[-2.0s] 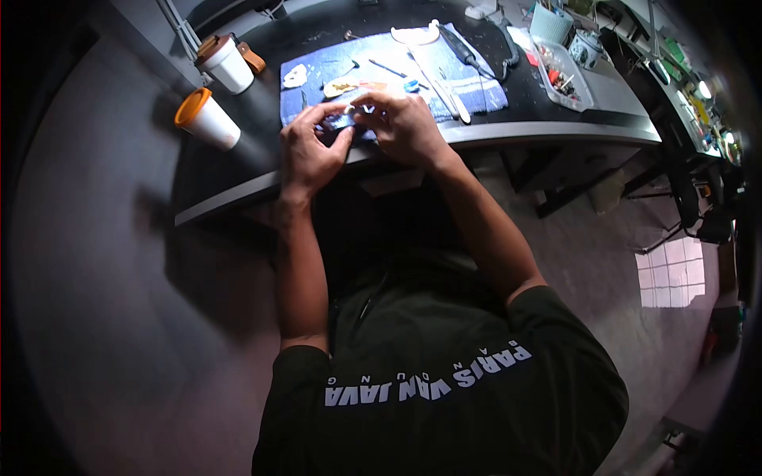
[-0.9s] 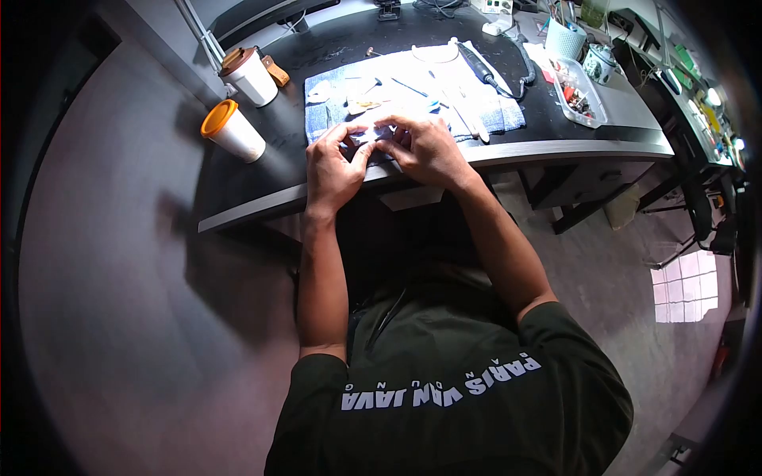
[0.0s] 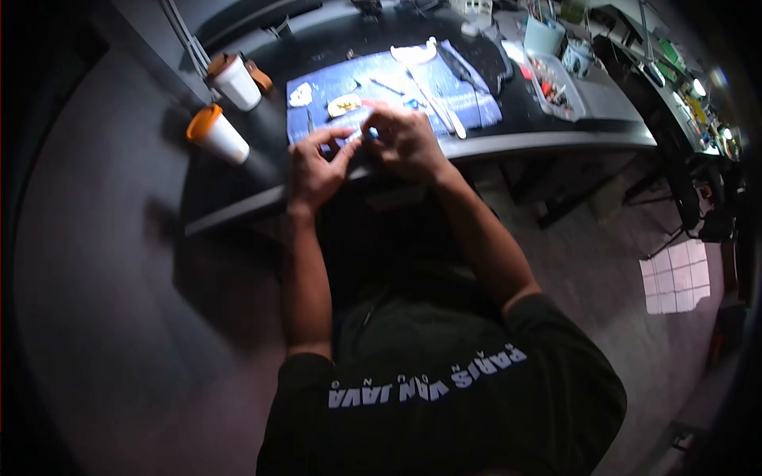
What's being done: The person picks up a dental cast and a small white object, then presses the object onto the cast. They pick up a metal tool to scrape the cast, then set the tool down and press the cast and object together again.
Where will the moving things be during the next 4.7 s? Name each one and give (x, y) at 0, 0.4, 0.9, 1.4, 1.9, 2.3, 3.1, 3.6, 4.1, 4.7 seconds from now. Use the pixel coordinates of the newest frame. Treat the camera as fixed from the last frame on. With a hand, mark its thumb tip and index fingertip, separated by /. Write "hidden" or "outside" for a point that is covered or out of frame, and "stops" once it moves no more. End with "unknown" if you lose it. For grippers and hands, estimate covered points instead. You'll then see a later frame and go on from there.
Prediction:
left hand: (356, 145)/(352, 135) (352, 148)/(348, 126) (355, 148)/(350, 129) (359, 149)/(350, 132) (359, 149)/(351, 132) (357, 146)/(354, 128) (357, 142)/(346, 112) (356, 142)/(351, 125) (353, 144)/(348, 128) (357, 135)/(345, 119)
right hand: (369, 147)/(369, 131) (363, 146)/(361, 129) (368, 147)/(364, 132) (367, 145)/(363, 131) (368, 143)/(365, 130) (368, 145)/(364, 132) (361, 126)/(357, 114) (361, 131)/(358, 124) stops

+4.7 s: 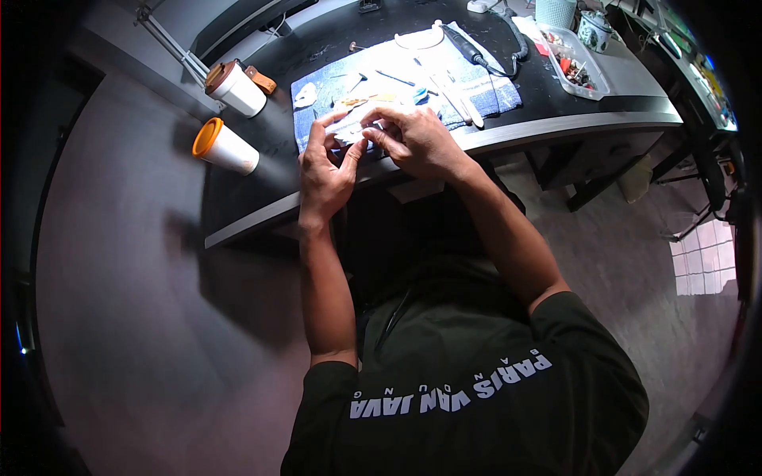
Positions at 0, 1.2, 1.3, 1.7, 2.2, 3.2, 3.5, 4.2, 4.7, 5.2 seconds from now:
blue dental cast: (350, 134) (352, 140) (356, 137) (354, 140) (366, 143) (361, 135) (361, 142) stops
white tumbler with orange lid: (226, 148) (226, 148) (226, 148) (226, 148) (226, 148) (226, 148) (226, 148) (226, 133) (229, 120) (229, 120)
left hand: (364, 135)/(349, 119) (366, 141)/(353, 128) (367, 142)/(355, 128) (368, 145)/(355, 131) (372, 152)/(357, 137) (365, 144)/(355, 128) (364, 146)/(340, 118) (242, 139)/(226, 134) (293, 149)/(280, 133) (333, 150)/(325, 128)

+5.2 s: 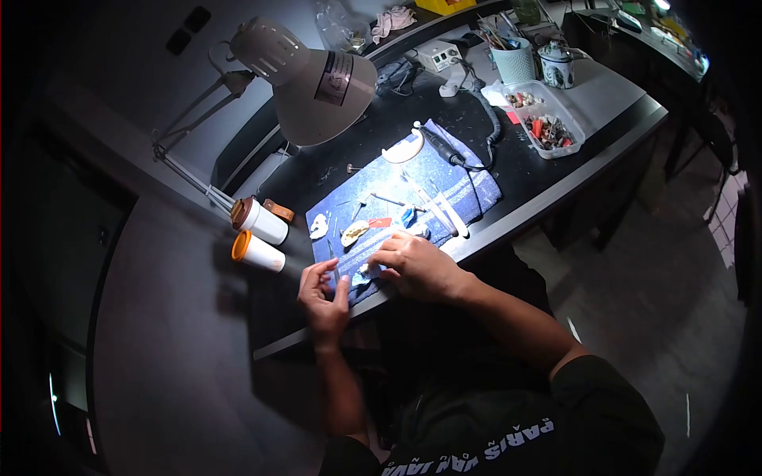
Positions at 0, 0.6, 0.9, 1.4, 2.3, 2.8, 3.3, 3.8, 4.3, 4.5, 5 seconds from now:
blue dental cast: (368, 273) (369, 256) (370, 259) (371, 263) stops
small white denture piece: hidden hidden hidden (372, 255) (371, 253) (371, 254) (372, 262) (373, 263) (377, 270) stops
left hand: (345, 280)/(336, 262) (385, 268)/(357, 235) (378, 264)/(368, 247) (381, 268)/(366, 249) (381, 269)/(367, 250) (381, 268)/(368, 250) (377, 266)/(366, 248) (380, 270)/(363, 247) (385, 276)/(363, 246) (385, 276)/(363, 246) (383, 275)/(370, 259)
right hand: (383, 275)/(374, 264) (387, 254)/(382, 243) (386, 255)/(380, 247) (388, 263)/(379, 252) (385, 268)/(378, 251) (385, 269)/(380, 255) (395, 271)/(375, 260) (386, 268)/(381, 253) (392, 267)/(378, 251) (394, 268)/(383, 257) (391, 269)/(379, 252)

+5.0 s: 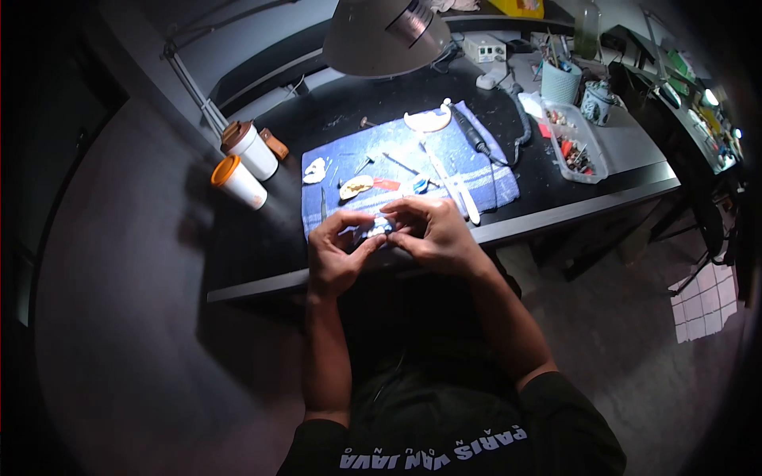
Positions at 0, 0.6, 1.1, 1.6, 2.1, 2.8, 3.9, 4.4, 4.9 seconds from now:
left hand: (381, 240)/(372, 219) (381, 239)/(372, 227) (379, 239)/(371, 226) (379, 239)/(371, 227) (378, 240)/(369, 229) (370, 234)/(364, 225) (377, 243)/(364, 219) (374, 235)/(353, 211) (372, 233)/(368, 228)
right hand: (393, 236)/(385, 214) outside outside outside outside (381, 225)/(387, 212) (395, 235)/(384, 222) (385, 244)/(395, 225) (383, 247)/(394, 222)

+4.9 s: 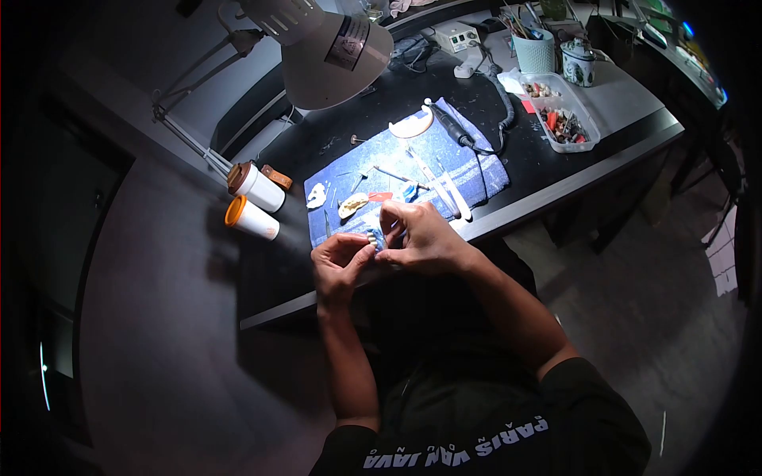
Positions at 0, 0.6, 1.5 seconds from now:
right hand: (380, 259)/(386, 233) (378, 260)/(370, 222) (376, 260)/(372, 223)

